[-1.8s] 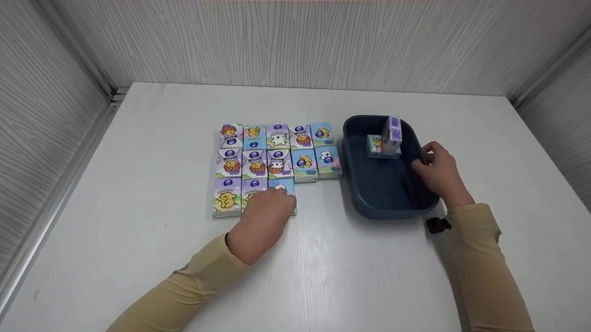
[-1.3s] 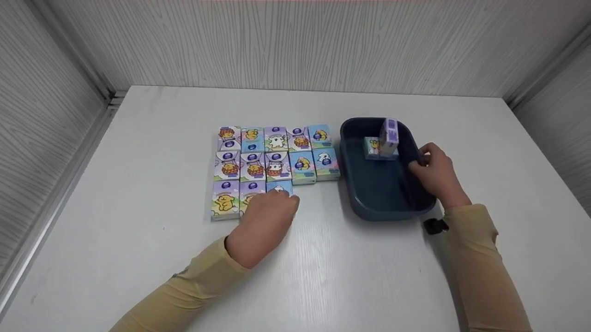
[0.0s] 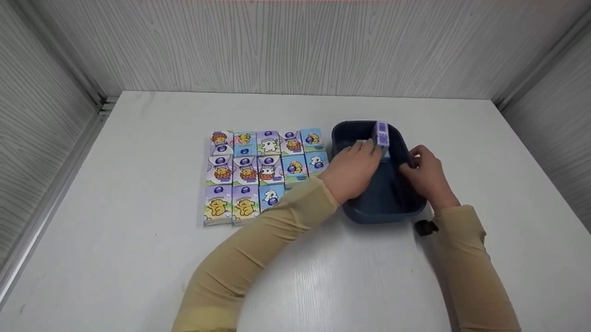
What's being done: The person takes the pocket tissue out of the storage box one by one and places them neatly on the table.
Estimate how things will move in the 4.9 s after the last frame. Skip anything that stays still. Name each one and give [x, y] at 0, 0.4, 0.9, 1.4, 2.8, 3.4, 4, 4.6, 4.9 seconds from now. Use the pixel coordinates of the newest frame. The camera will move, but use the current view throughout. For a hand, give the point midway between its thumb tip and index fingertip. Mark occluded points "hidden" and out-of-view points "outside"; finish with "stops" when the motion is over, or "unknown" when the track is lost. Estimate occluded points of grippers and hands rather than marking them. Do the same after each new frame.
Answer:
purple tissue pack with yellow cartoon animal: [381, 137] [381, 136] [381, 134] [380, 134] [362, 137] [362, 136] [319, 194] [306, 202] [301, 199]
left hand: [371, 153] [379, 148] [383, 145] [383, 147] [363, 141] [367, 145] [325, 201] [315, 211] [309, 205]

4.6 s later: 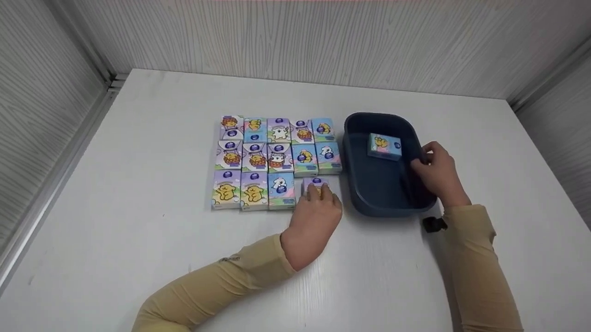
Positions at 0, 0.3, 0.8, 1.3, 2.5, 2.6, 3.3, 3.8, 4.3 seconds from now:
purple tissue pack with yellow cartoon animal: [316, 192] [311, 189] [308, 186] [310, 181] stops
blue tissue pack with yellow cartoon animal: [385, 146] [385, 146] [385, 146] [385, 146] [388, 146] [388, 147] [385, 156] [388, 160] [395, 153]
left hand: [323, 201] [318, 195] [313, 188] [334, 176] [379, 156] [379, 155] [378, 164] [384, 160] [386, 155]

